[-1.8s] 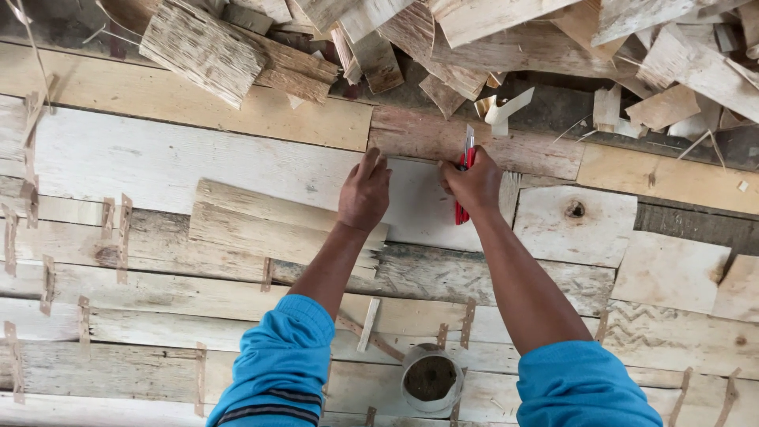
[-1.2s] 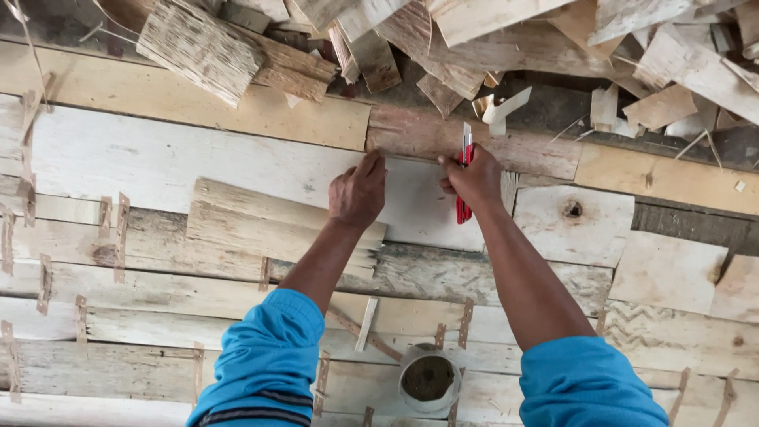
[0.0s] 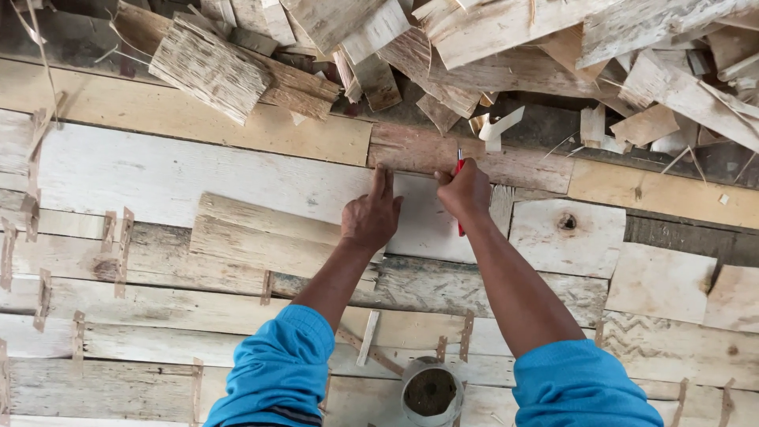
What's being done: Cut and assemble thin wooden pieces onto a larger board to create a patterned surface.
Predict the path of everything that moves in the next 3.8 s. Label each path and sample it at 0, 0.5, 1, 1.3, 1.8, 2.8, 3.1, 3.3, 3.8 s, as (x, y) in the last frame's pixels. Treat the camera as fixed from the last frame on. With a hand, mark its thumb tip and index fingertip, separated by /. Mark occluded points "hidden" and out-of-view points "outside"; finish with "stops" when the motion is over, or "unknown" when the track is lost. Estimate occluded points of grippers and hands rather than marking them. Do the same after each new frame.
red utility knife: (460, 184) (461, 184) (462, 184) (462, 185) (463, 187) (461, 165) stops
left hand: (400, 200)/(389, 172) (402, 202)/(390, 173) (399, 197)/(390, 172) (393, 202)/(388, 173) (436, 224)/(424, 184) (461, 228)/(434, 181) stops
right hand: (436, 174)/(452, 177) (439, 175)/(453, 178) (443, 175)/(454, 178) (441, 176)/(455, 179) (444, 176)/(456, 176) (404, 171)/(409, 164) stops

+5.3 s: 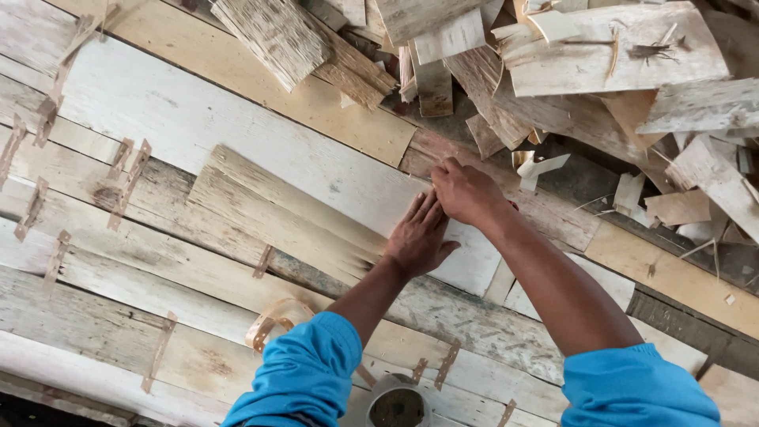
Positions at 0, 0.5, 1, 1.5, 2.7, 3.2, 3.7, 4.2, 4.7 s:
red utility knife: (497, 199) (445, 184) (461, 204) (479, 206) (469, 221) (469, 218) (472, 217) (474, 217) (401, 336)
thin wood sliver: hidden hidden (433, 188) (433, 188) (440, 189) (441, 191) (437, 190) (437, 191) (338, 310)
left hand: (459, 246)/(454, 201) (459, 241)/(455, 201) (417, 208)/(404, 181) (417, 205)/(407, 182) (424, 210)/(411, 179) (424, 210)/(412, 176) (403, 185)/(409, 176) (401, 179)/(399, 178) (308, 284)/(310, 283)
right hand: (436, 186)/(443, 182) (428, 192)/(445, 180) (454, 209)/(462, 207) (467, 211)/(476, 210) (464, 218)/(470, 223) (464, 220)/(471, 223) (466, 219)/(472, 222) (462, 220)/(471, 216) (371, 320)/(366, 311)

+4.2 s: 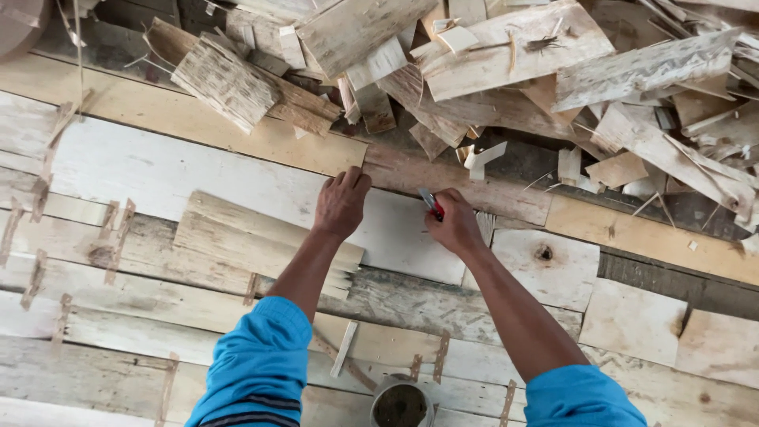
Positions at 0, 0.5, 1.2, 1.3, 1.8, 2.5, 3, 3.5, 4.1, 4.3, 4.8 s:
red utility knife: (438, 211) (380, 326) outside outside outside hidden hidden hidden hidden hidden hidden
thin wood sliver: (397, 193) (320, 312) outside outside outside outside outside outside outside stops
left hand: (365, 189)/(363, 189) (293, 296)/(295, 295) outside outside outside outside outside outside outside stops
right hand: (427, 216)/(435, 211) (351, 316)/(346, 310) outside outside outside outside outside outside outside outside outside

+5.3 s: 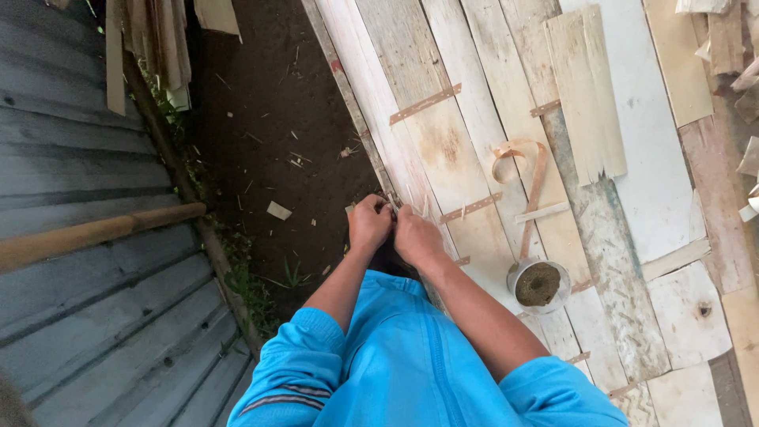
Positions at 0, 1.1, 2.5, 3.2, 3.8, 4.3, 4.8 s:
red utility knife: hidden (408, 238) (628, 234) (699, 197) (697, 202) (694, 200) (683, 253)
thin wood sliver: (393, 206) (393, 214) (649, 185) (695, 162) (692, 163) (691, 162) hidden
left hand: (389, 207)/(389, 206) (395, 212)/(385, 209) (640, 151)/(636, 152) (660, 168)/(691, 145) (663, 164)/(687, 143) (660, 163)/(689, 142) (647, 178)/(681, 153)
right hand: (403, 225)/(405, 221) (412, 243)/(414, 243) (650, 215)/(640, 218) (711, 177)/(703, 187) (704, 181)/(696, 192) (702, 183)/(690, 193) (695, 232)/(683, 240)

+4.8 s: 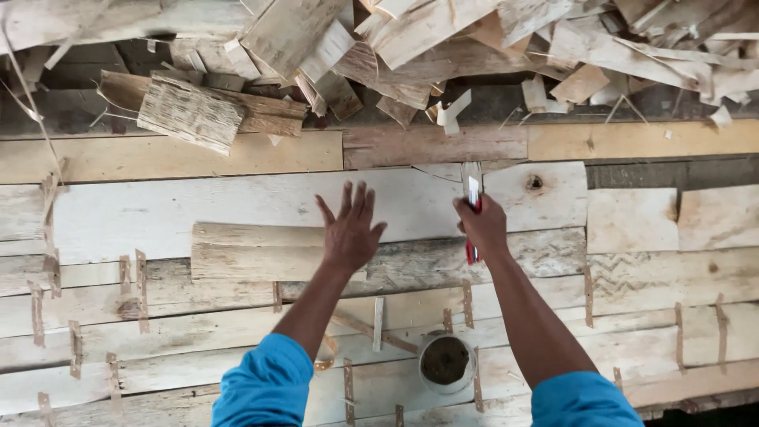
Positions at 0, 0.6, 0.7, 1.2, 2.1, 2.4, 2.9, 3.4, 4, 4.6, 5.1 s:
red utility knife: (472, 221) (493, 379) (493, 391) (549, 415) (557, 401) (551, 405) (506, 400) (486, 392) stops
plastic cup with dark sponge: (446, 362) (443, 358) (444, 357) (492, 375) (498, 363) (491, 363) (455, 333) stops
curled brown paper tape strip: (343, 318) (343, 318) (343, 318) (343, 318) (343, 318) (343, 318) (343, 318) (321, 328) (352, 372) (473, 419) (490, 416)
short pale wooden stick: (378, 324) (378, 324) (378, 324) (378, 324) (378, 324) (378, 324) (378, 324) (378, 324) (390, 342) (414, 354) (414, 354)
left hand: (386, 225)/(373, 189) (426, 356)/(418, 331) (423, 361)/(418, 339) (482, 398)/(467, 370) (499, 420)/(480, 388) (442, 400)/(435, 371) (396, 355)/(401, 349) (396, 364)/(403, 354) (436, 361)/(431, 359) (503, 392)/(469, 358) (490, 368)/(487, 360)
right hand: (455, 204)/(462, 208) (484, 351)/(484, 354) (480, 369)/(480, 374) (537, 397)/(537, 399) (542, 387)/(542, 385) (535, 391)/(533, 389) (506, 379)/(500, 371) (497, 389)/(511, 369) (494, 389)/(513, 370) (478, 419)/(478, 395) (492, 416)/(485, 419)

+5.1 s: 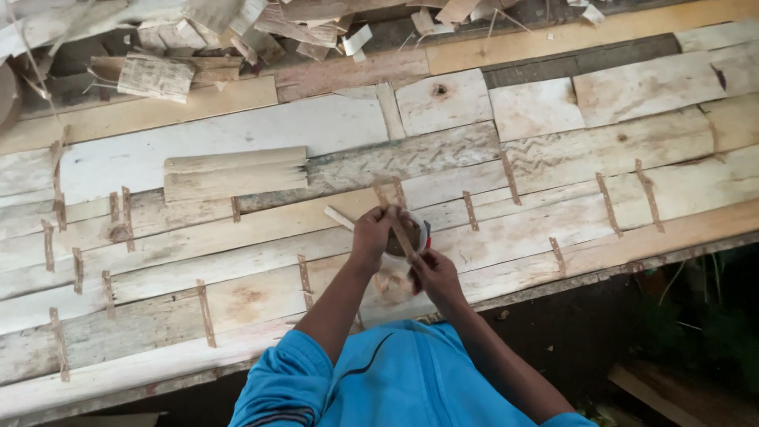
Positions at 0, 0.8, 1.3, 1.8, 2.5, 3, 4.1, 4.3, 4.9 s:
curled brown paper tape strip: (409, 256) (411, 263) (411, 255) (418, 256) (420, 259) (435, 275) (433, 219) (424, 187) (405, 128)
left hand: (395, 206)/(398, 210) (364, 202)/(363, 208) (366, 190)/(368, 199) (416, 270)/(417, 240) (417, 276)/(417, 242) (420, 284)/(419, 242) (406, 153)/(404, 151) (398, 131)/(393, 128) (390, 67)/(387, 69)
right hand: (409, 254)/(409, 264) (411, 275)/(418, 265) (417, 259)/(414, 264) (419, 246)/(431, 249) (419, 251)/(422, 262) (448, 283)/(445, 297) (457, 233)/(456, 247) (450, 209)/(449, 222) (414, 146)/(412, 157)

